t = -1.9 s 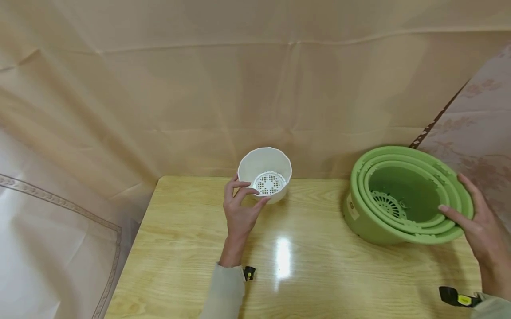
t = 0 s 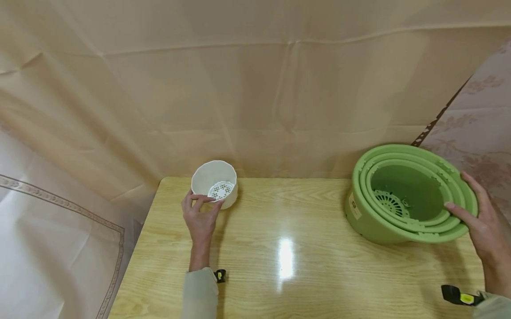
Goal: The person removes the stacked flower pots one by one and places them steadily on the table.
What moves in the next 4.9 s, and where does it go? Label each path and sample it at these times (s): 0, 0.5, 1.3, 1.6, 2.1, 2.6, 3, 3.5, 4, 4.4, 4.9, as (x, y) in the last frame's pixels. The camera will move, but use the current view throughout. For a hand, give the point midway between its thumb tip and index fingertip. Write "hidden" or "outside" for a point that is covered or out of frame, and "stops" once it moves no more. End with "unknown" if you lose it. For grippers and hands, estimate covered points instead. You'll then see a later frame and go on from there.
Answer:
small white flower pot: (215, 184) (210, 184) (201, 182) (198, 183) stops
left hand: (219, 201) (213, 199) (201, 198) (199, 198) (197, 196) (196, 194) (191, 191) (197, 190) (208, 189) (224, 185) (250, 183)

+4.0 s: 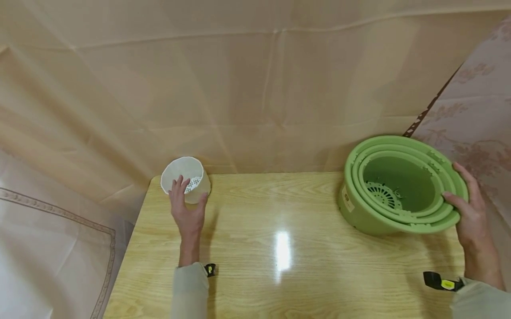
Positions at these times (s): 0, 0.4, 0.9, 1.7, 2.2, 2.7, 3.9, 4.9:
left hand: (199, 187) (215, 183) (242, 180) (267, 181) (293, 182) (313, 180) (349, 187) (380, 197)

